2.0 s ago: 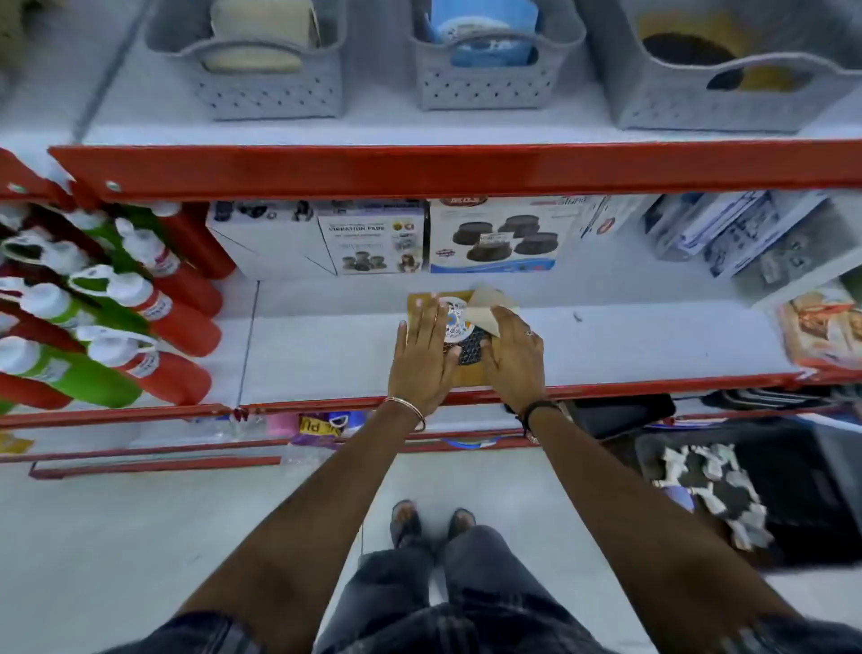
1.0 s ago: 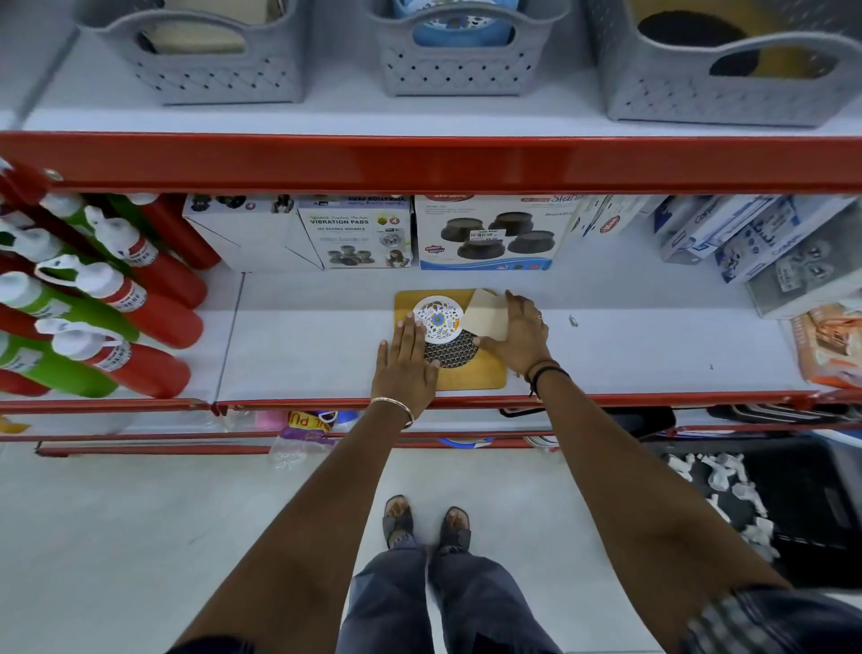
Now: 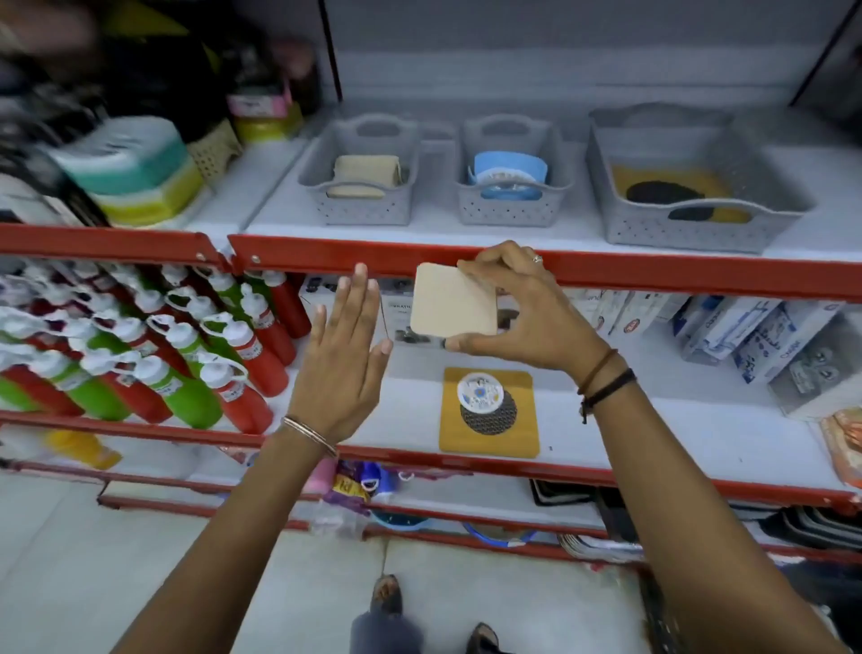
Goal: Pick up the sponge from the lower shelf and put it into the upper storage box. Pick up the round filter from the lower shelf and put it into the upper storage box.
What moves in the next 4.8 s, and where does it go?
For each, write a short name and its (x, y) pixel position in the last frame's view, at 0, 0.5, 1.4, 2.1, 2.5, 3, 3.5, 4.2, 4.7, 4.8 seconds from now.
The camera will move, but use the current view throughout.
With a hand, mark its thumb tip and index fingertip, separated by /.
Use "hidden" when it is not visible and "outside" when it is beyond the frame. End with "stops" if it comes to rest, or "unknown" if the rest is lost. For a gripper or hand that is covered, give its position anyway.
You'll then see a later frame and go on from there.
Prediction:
beige square sponge: (453, 302) (373, 122) (366, 173) stops
round white patterned filter: (480, 392) (480, 392) (480, 392) (480, 392) (475, 391) (490, 403) (512, 362) (521, 131) (507, 169) (502, 177)
left hand: (383, 336)/(367, 276) (314, 159)/(311, 119) (319, 139)/(338, 120) (449, 391)/(456, 368) (472, 415)/(457, 387) (463, 422)/(454, 394) (475, 399)/(468, 350) (470, 176)/(477, 128) (476, 148)/(498, 156) (478, 154)/(499, 169)
right hand: (449, 346)/(459, 270) (362, 148)/(387, 103) (365, 120)/(366, 101) (489, 385)/(492, 373) (465, 410)/(484, 371) (479, 420)/(498, 388) (501, 391)/(509, 347) (501, 157)/(519, 128) (500, 175)/(507, 169) (508, 169)/(506, 177)

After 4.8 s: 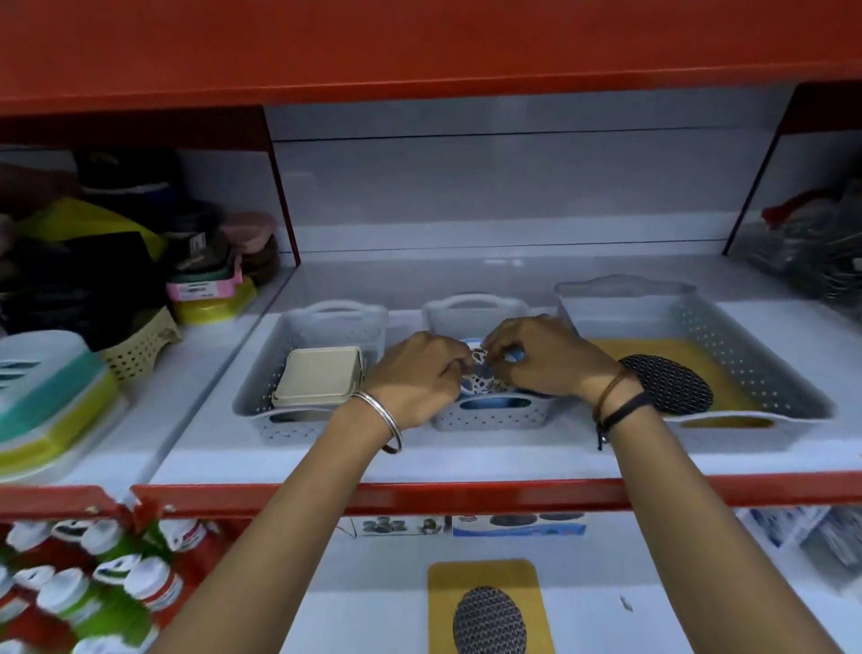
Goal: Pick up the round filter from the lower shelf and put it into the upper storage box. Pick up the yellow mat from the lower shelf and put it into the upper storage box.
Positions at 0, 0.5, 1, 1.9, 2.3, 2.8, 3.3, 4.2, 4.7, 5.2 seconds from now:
yellow mat with black mesh circle: (489, 622) (489, 622) (493, 631) (491, 629) (500, 507) (658, 320) (652, 357) (646, 365) (639, 350) (642, 347)
left hand: (451, 358)/(475, 367) (466, 386)/(484, 366) outside/(469, 638) outside outside/(437, 631) (619, 348)/(597, 311) (670, 370)/(618, 353) (634, 411)/(651, 382) (644, 383)/(653, 366) (632, 380)/(636, 369)
right hand: (485, 365)/(483, 368) (534, 375)/(522, 352) outside/(556, 631) (575, 653)/(588, 646) (631, 553)/(633, 589) (788, 329)/(782, 350) (741, 346)/(761, 356) (699, 415)/(662, 359) (693, 388)/(660, 370) (699, 385)/(661, 368)

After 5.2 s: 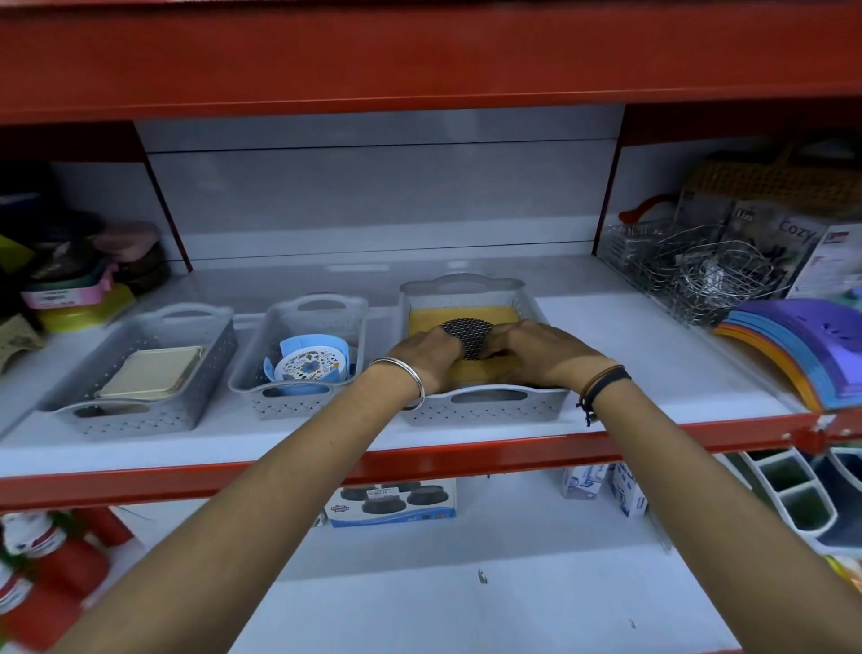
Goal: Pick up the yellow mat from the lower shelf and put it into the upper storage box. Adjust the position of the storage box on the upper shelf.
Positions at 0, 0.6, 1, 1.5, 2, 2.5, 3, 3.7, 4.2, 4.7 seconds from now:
beige square sponge: (151, 371) (151, 371) (151, 371) (151, 371) (151, 371) (151, 371) (151, 371) (159, 368) (166, 370) (173, 381)
small grey basket of beige sponges: (146, 373) (146, 373) (146, 373) (146, 373) (146, 373) (146, 373) (146, 373) (146, 373) (146, 373) (101, 382)
left hand: (443, 366)/(455, 357) (381, 314)/(399, 291) (271, 390)/(312, 328) (302, 377)/(311, 318) (276, 353)/(287, 303) (293, 378)/(302, 306) (113, 386)/(148, 314) (113, 359)/(140, 302) (116, 359)/(149, 326) (114, 345)/(142, 322)
right hand: (497, 368)/(473, 354) (412, 332)/(417, 312) (310, 380)/(308, 344) (318, 359)/(311, 313) (342, 341)/(339, 308) (309, 374)/(321, 326) (148, 372)/(156, 292) (158, 375)/(176, 310) (167, 356)/(181, 321) (177, 335)/(199, 303)

